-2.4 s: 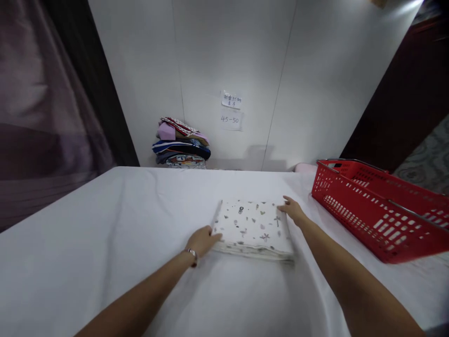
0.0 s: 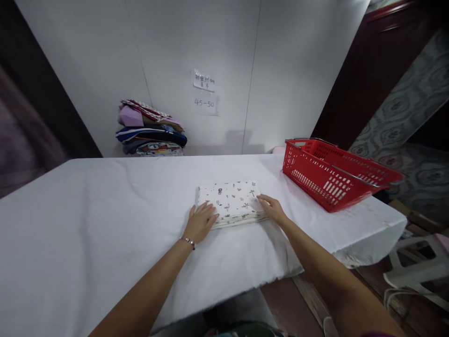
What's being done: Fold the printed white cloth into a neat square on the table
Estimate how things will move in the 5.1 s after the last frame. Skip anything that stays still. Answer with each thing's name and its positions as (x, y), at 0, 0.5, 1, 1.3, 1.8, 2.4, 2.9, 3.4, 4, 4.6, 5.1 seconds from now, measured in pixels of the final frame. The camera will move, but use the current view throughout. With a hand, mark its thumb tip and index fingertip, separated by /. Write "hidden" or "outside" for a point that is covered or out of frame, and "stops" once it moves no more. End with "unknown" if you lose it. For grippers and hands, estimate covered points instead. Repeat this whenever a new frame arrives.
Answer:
left hand: (216, 215)/(217, 209) (226, 223)/(227, 214) stops
right hand: (260, 200)/(255, 197) (274, 209)/(271, 203) (268, 205)/(268, 212) (262, 207)/(267, 213) (262, 210)/(268, 216) (260, 209)/(265, 212) (259, 210)/(264, 211) (260, 210)/(264, 212) (266, 206)/(265, 214) (268, 211)/(268, 215) (266, 214)/(270, 217)

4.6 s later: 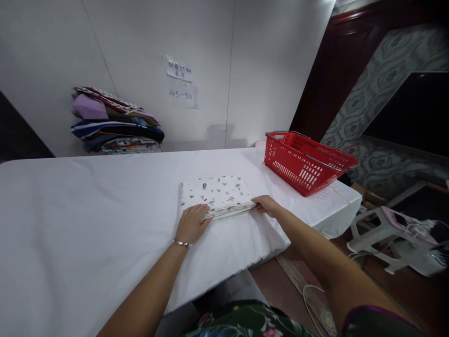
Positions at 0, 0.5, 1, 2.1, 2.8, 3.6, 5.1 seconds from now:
folded white printed cloth: (215, 196) (215, 196) (215, 196) (216, 197) (190, 200) stops
left hand: (210, 217)/(211, 208) (210, 218)/(212, 209) (210, 219)/(212, 209) (186, 199)/(183, 203) (163, 214)/(159, 208) (184, 224)/(189, 212) (182, 224)/(188, 220)
right hand: (252, 201)/(252, 204) (251, 204)/(254, 206) (250, 204)/(255, 207) (242, 198)/(244, 193) (223, 197)/(222, 191) (212, 210)/(202, 206) (217, 209)/(207, 206)

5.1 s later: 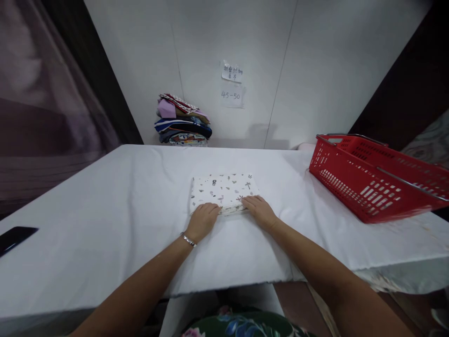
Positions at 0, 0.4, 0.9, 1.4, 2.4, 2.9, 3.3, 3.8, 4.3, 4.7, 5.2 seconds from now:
left hand: (217, 214)/(222, 211) (214, 214)/(218, 207) (216, 206)/(215, 197) (219, 207)/(216, 196) (215, 186)/(208, 179) stops
right hand: (249, 208)/(240, 203) (248, 211)/(240, 203) (238, 209)/(239, 197) (236, 185)/(242, 176) (218, 186)/(221, 175) (228, 183)/(233, 175) (235, 182)/(240, 174) (238, 187)/(241, 178) (255, 201)/(257, 193) (258, 198)/(262, 186) (232, 215)/(225, 211)

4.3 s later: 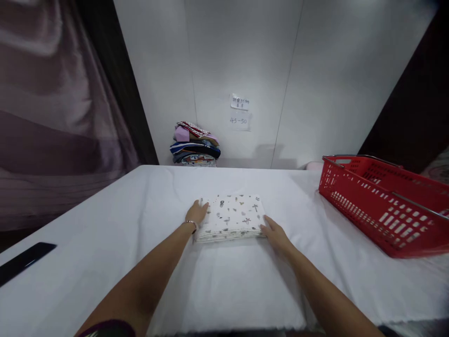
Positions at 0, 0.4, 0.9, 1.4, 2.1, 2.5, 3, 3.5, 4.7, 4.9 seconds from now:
right hand: (262, 225)/(264, 216) (265, 221)/(269, 207) (238, 240)/(231, 234) (216, 246)/(210, 240) (214, 251)/(208, 239) (216, 249)/(209, 240) (216, 248)/(210, 242) (215, 248)/(209, 243) (237, 202)/(240, 194) (238, 202)/(240, 194)

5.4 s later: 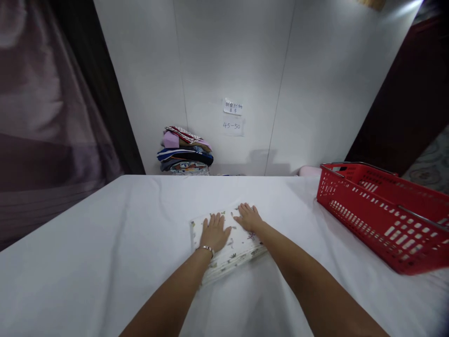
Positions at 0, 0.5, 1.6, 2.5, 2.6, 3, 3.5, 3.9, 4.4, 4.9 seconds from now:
left hand: (230, 226)/(224, 215) (229, 227)/(224, 216) (203, 261)/(212, 246) (261, 258)/(258, 256) (260, 258)/(258, 256) (258, 258)/(258, 255) (257, 261)/(259, 255) (254, 257)/(255, 256) (258, 262)/(258, 259) (258, 257)/(256, 255)
right hand: (234, 217)/(236, 206) (226, 220)/(227, 211) (263, 245)/(265, 249) (270, 270)/(265, 271) (268, 271)/(264, 274) (266, 267)/(264, 272) (261, 265)/(262, 270) (264, 262)/(266, 269) (266, 259)/(266, 265) (269, 264)/(267, 262)

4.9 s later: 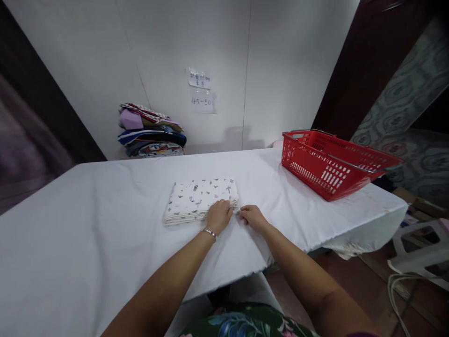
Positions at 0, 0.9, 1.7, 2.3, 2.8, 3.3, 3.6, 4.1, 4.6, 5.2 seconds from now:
left hand: (231, 209)/(230, 209) (225, 216)/(228, 213) (170, 214)/(167, 221) (171, 218)/(167, 223) (176, 224)/(171, 221) (198, 213)/(191, 202) (198, 214)/(191, 204) (200, 207)/(191, 200) (195, 195)/(186, 190) (194, 195)/(186, 190)
right hand: (240, 213)/(239, 212) (238, 214)/(230, 208) (237, 214)/(230, 208) (238, 213)/(231, 209) (243, 210)/(234, 206) (242, 211)/(234, 203) (208, 196)/(210, 184) (216, 191)/(220, 182) (216, 191)/(220, 182) (218, 188)/(222, 179)

